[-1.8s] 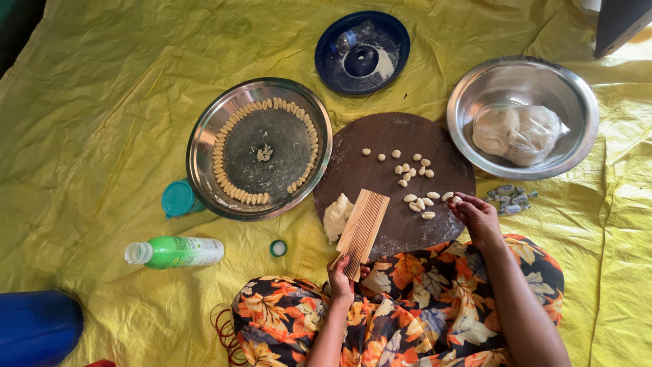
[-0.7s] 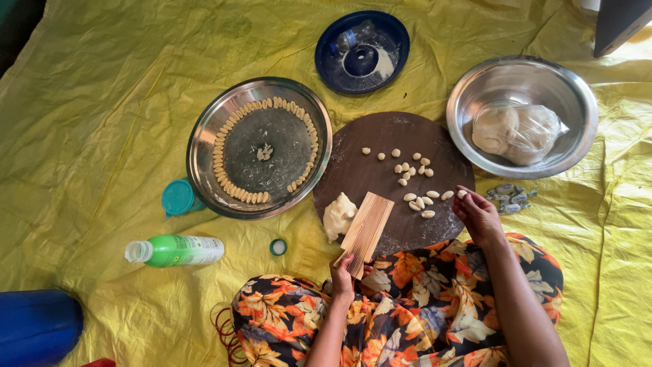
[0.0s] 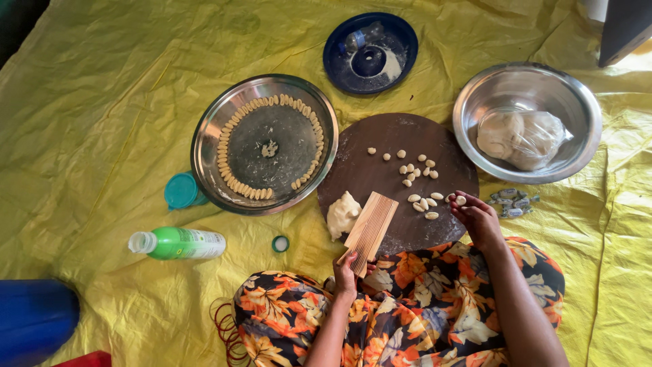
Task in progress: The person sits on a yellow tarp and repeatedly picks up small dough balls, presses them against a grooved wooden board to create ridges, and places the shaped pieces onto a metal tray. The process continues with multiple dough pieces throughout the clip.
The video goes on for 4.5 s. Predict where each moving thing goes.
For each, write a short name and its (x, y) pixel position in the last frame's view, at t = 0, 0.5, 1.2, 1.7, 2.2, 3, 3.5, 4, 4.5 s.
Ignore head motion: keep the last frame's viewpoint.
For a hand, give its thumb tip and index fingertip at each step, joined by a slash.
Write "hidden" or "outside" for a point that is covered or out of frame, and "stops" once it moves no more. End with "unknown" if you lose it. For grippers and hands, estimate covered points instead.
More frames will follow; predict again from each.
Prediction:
small dough piece: (461, 200) (426, 206) (392, 219) (369, 229) (371, 226) (373, 226) (379, 220) (381, 213) (376, 214)
left hand: (354, 252)/(366, 250) (357, 249)/(367, 249) (358, 249)/(368, 248) (354, 250)/(357, 248) (354, 253)/(360, 252) (352, 253)/(360, 257) (353, 254)/(357, 255) (351, 249)/(354, 247) (348, 248)/(346, 245)
right hand: (464, 204)/(460, 194) (424, 219)/(419, 213) (376, 233)/(370, 226) (362, 233)/(381, 230) (363, 227)/(384, 241) (369, 219)/(386, 233) (376, 214)/(393, 225) (381, 208)/(393, 219) (372, 208)/(384, 208)

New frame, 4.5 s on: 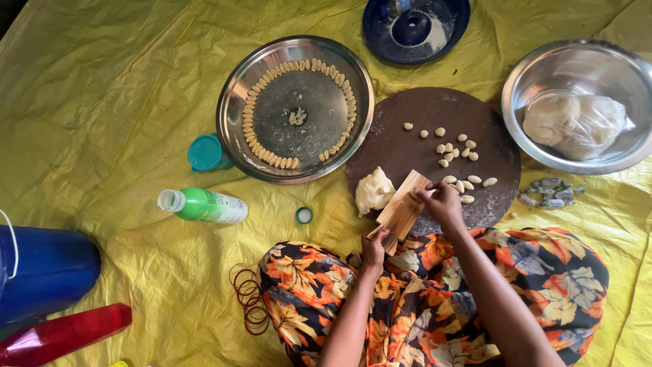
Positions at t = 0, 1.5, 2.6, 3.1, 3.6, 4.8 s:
small dough piece: (417, 196) (448, 172) stops
small dough piece: (443, 163) (495, 187) (500, 187) (497, 180) (497, 184) (495, 178)
left hand: (384, 227)/(380, 224) (385, 225)/(394, 226) stops
right hand: (416, 189)/(426, 190) (494, 192)/(495, 177) (502, 186)/(497, 181) (508, 180)/(499, 171) stops

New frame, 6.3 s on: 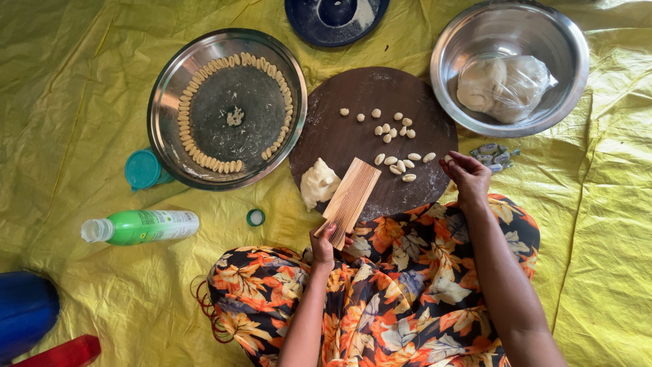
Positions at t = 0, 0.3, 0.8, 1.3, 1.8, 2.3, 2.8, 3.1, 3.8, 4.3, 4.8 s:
grooved wooden board: (350, 199) (350, 199) (350, 199) (351, 199) (351, 199) (351, 199) (347, 197) (335, 196) stops

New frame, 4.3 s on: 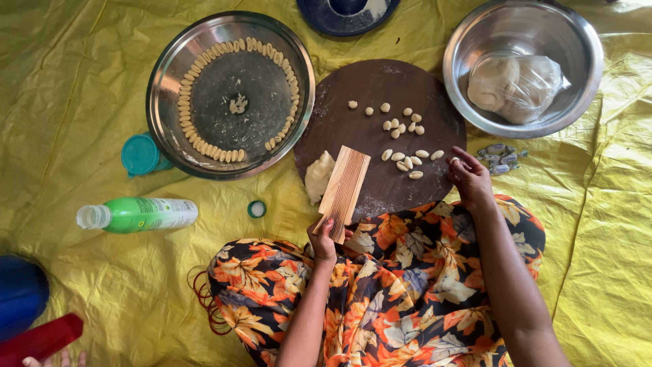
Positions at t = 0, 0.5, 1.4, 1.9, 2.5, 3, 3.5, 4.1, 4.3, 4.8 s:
grooved wooden board: (343, 190) (343, 190) (343, 191) (352, 194) (346, 195) (344, 195) (353, 193) stops
small dough piece: (455, 162) (454, 161) (416, 170) (357, 180) (344, 192) (348, 195) (350, 195) (352, 192) (353, 190) (357, 186)
right hand: (455, 162)/(454, 151) (457, 162)/(454, 156) (425, 170)/(421, 163) (358, 183)/(358, 174) (344, 189)/(345, 185) (346, 193)/(354, 191) (345, 200)/(370, 206) (345, 195)/(370, 207) (347, 190)/(371, 204) (353, 182)/(374, 196)

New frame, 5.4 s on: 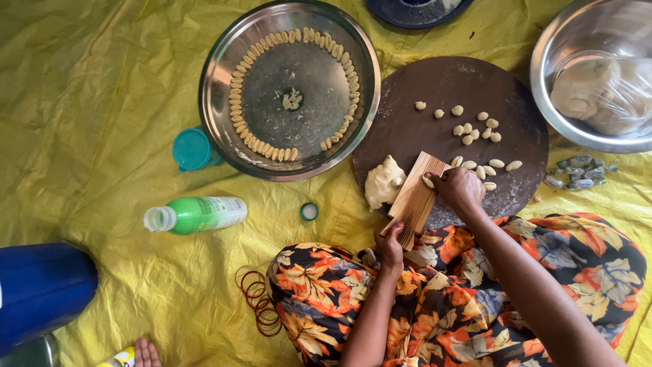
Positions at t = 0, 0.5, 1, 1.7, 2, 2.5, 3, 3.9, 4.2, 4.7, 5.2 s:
grooved wooden board: (418, 196) (417, 192) (420, 199) (423, 202) (427, 202) (416, 193) (405, 193) (409, 196) (418, 199) (434, 193) (425, 190)
small dough piece: (428, 181) (430, 173) (434, 183) (443, 186) (454, 178) (487, 170) hidden hidden hidden hidden hidden
small dough ball: (420, 105) (420, 105) (420, 105) (420, 105) (420, 105) (420, 105) (420, 105) (420, 105) (420, 105) (449, 107) (507, 164)
bunch of ridged dough pieces: (486, 171) (486, 171) (486, 171) (486, 171) (486, 171) (486, 171) (501, 169) (526, 166) (539, 164) stops
left hand: (397, 224)/(392, 222) (400, 221)/(410, 223) (400, 224)/(409, 222) (400, 219)/(408, 218) (407, 227)/(411, 224) (397, 225)/(407, 221) (389, 225)/(401, 218) (391, 224)/(404, 221) (401, 226)/(411, 224) (411, 220)/(414, 217) (402, 215)/(411, 214)
right hand: (426, 175)/(446, 190) (433, 165)/(441, 171) (461, 164)/(452, 173) (440, 181)/(456, 172) (445, 179)/(463, 169) (480, 165)/(488, 159) (454, 181)/(453, 162) (490, 160)/(493, 145) (444, 119)/(439, 104) (454, 122)/(449, 105) (512, 165)/(504, 159)

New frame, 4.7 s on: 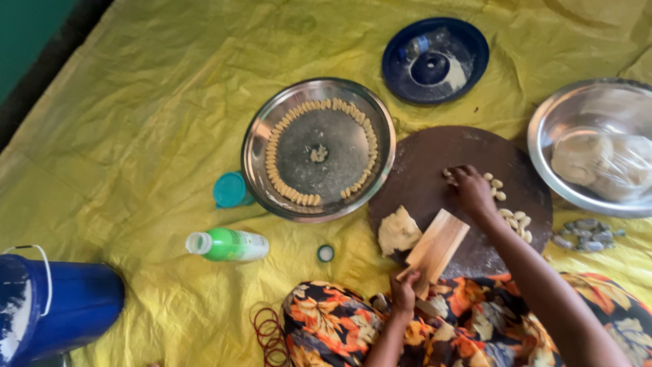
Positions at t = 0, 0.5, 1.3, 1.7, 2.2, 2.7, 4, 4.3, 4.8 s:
small dough ball: (447, 173) (506, 228) (513, 225) (516, 225) (515, 222) (519, 225) (521, 220) (516, 225) (521, 221)
right hand: (452, 186)/(447, 172) (506, 228)/(499, 223) (511, 224)/(506, 211) (511, 223)/(505, 219) (517, 219)/(508, 213) (516, 223)/(513, 215) (513, 221)/(508, 210) (514, 223)/(505, 217) (522, 215)/(513, 210)

